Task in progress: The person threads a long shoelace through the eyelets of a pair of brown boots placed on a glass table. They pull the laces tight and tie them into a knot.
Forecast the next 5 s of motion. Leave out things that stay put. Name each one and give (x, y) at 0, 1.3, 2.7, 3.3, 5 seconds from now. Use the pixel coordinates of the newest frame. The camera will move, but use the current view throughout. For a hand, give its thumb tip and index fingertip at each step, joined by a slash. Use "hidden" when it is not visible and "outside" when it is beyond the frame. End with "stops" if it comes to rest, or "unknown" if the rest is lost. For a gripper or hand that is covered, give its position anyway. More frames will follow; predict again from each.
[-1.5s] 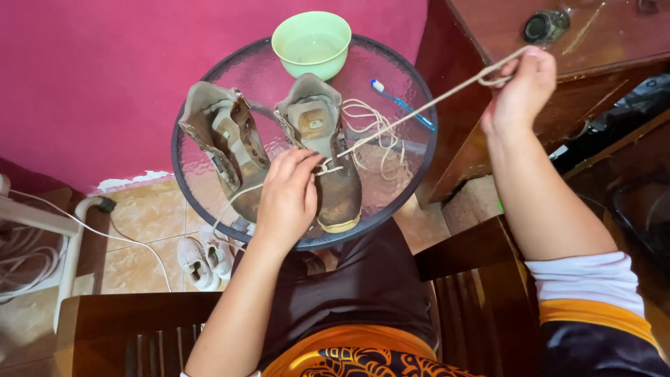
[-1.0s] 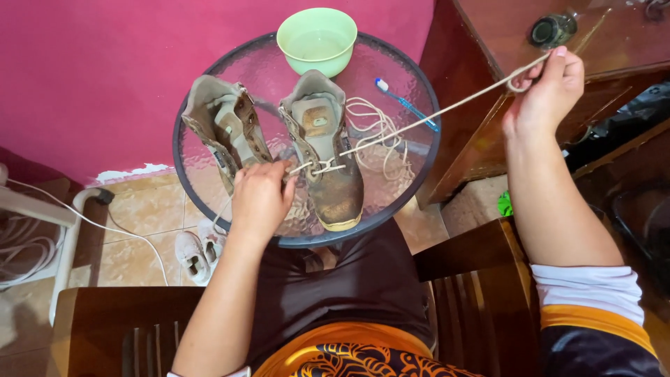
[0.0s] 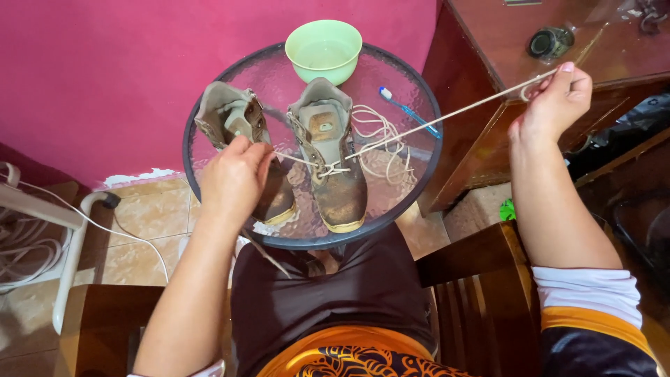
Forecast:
beige shoelace: (387, 141) (324, 170) (323, 200) (314, 167) (296, 217)
left hand: (274, 154)/(264, 154) (291, 192)/(286, 176) (316, 210)/(311, 183) (162, 214)/(166, 204) unknown
right hand: (572, 68)/(559, 75) (357, 177)/(351, 181) (314, 187)/(314, 205) (403, 79)/(400, 103) (217, 129)/(197, 133)

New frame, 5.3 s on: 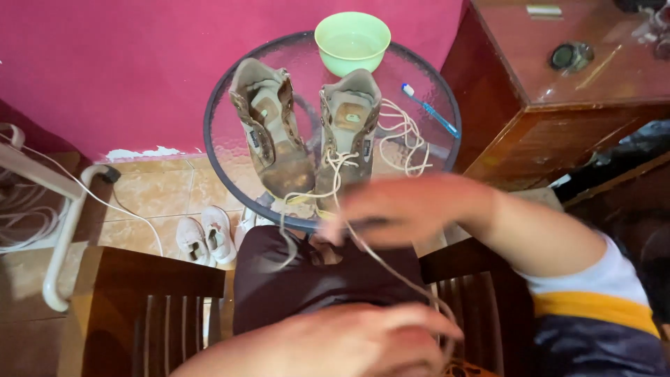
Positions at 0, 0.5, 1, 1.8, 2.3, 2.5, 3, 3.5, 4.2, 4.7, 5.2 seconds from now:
beige shoelace: (336, 188) (341, 168) (359, 146) (352, 146) (349, 152) (351, 157) (355, 162) (347, 157) (348, 153) (348, 155) (363, 160)
left hand: (417, 373)/(439, 365) (322, 209)/(321, 176) (281, 133)/(283, 136) (279, 128)/(268, 132) (332, 145)/(334, 136) (339, 144)/(343, 140) (349, 137)/(345, 142) (329, 136)/(340, 131) (332, 137)/(325, 129) (333, 134)/(325, 128) (356, 125)/(360, 112)
right hand: (354, 222)/(316, 236) (485, 129)/(469, 142) (564, 87)/(548, 100) (557, 69)/(545, 74) (397, 124)/(392, 120) (378, 137)/(371, 135) (370, 148)/(366, 143) (378, 145)/(372, 137) (351, 131)/(346, 127) (366, 117)/(359, 114) (355, 129)/(355, 117)

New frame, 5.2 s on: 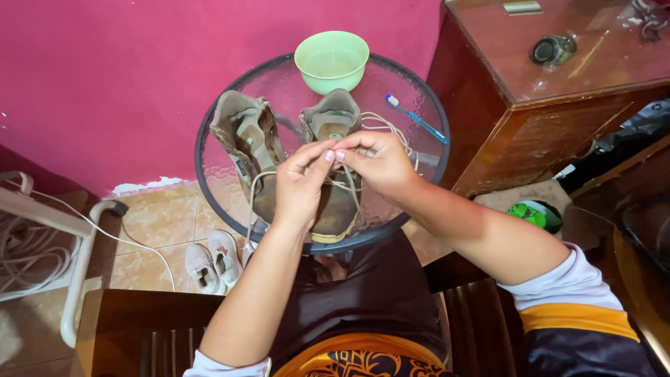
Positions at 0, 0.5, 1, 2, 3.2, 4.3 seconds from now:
beige shoelace: (343, 183) (337, 186) (344, 190) (349, 193) (381, 145) (335, 174)
left hand: (331, 150)/(334, 138) (322, 157)/(333, 154) (340, 164)/(340, 166) (341, 161)/(346, 160) (310, 164)/(321, 160) (298, 186)/(300, 181)
right hand: (332, 154)/(331, 142) (347, 162)/(341, 155) (353, 159)/(352, 155) (352, 163)/(354, 162) (655, 59)/(635, 61) (368, 191)/(359, 182)

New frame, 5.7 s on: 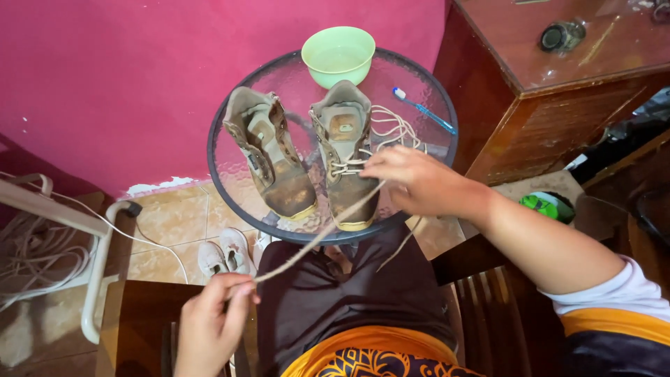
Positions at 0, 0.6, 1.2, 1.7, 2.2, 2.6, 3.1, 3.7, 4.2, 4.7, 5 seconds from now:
beige shoelace: (351, 199) (344, 177) (341, 189) (351, 174) (353, 173) (356, 179) (352, 174) (342, 173) (339, 170) stops
left hand: (252, 290)/(252, 283) (357, 235)/(354, 221) (350, 224)/(357, 216) (347, 203)/(351, 170) (341, 163)/(324, 153) (337, 163)/(323, 154) (334, 167)/(323, 153) (322, 158)/(321, 160) (266, 176)/(264, 179) (276, 180)/(273, 182) (261, 180)/(259, 183)
right hand: (393, 185)/(364, 177) (362, 232)/(361, 236) (364, 219)/(358, 214) (356, 209)/(352, 208) (341, 136)/(346, 138) (339, 148)/(339, 152) (342, 152)/(339, 154) (335, 153)/(332, 153) (346, 153)/(344, 148) (371, 203)/(372, 199) (371, 154)/(367, 147)

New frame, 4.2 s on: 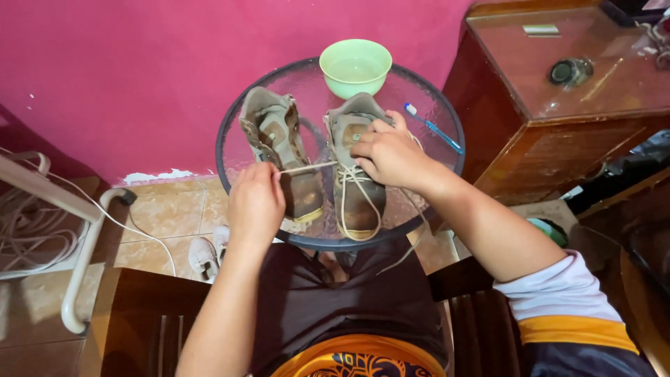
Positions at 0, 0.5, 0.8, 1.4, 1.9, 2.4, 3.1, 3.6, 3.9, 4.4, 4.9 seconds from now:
beige shoelace: (349, 177) (351, 177) (352, 173) (347, 168) (350, 168) (354, 170) (354, 169) (369, 167) (373, 164) (357, 169) (356, 168)
left hand: (276, 176)/(273, 179) (284, 181)/(281, 183) (270, 179)/(267, 182) (108, 217)/(109, 217) (81, 245)/(77, 246) (325, 175)/(320, 166) (310, 164)/(305, 159) (292, 216)/(290, 197) (328, 246)/(330, 229) (353, 212)/(354, 198) (338, 168)/(333, 148)
right hand: (356, 161)/(354, 156) (378, 212)/(379, 208) (382, 164)/(379, 156) (389, 172)/(392, 179) (414, 150)/(408, 155) (389, 166)/(386, 159) (408, 165)/(404, 161) (580, 242)/(557, 235) outside/(669, 263) (420, 179)/(417, 185) (365, 134)/(358, 132)

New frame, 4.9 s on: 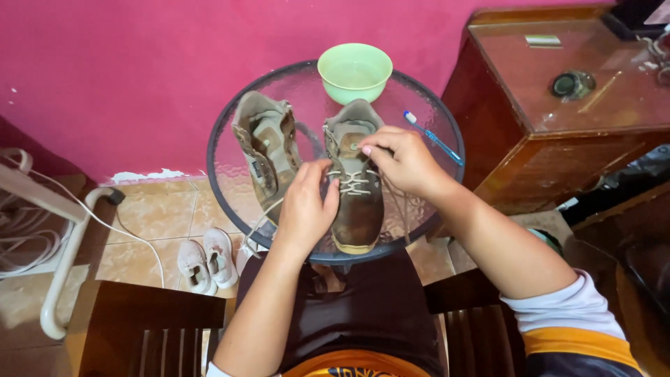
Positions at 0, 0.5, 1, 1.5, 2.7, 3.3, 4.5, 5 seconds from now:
beige shoelace: (354, 183) (348, 183) (359, 183) (359, 183) (380, 199) stops
left hand: (335, 183)/(330, 162) (323, 173)/(322, 147) (343, 206)/(348, 187) (398, 245)/(399, 230) (379, 145)/(381, 126) (382, 148)/(383, 125) stops
right hand: (363, 149)/(356, 146) (356, 160)/(350, 155) (407, 143)/(402, 140) (398, 173)/(395, 166) (381, 168)/(379, 164) (381, 163)/(379, 159) (386, 165)/(384, 161) (386, 165)/(383, 161)

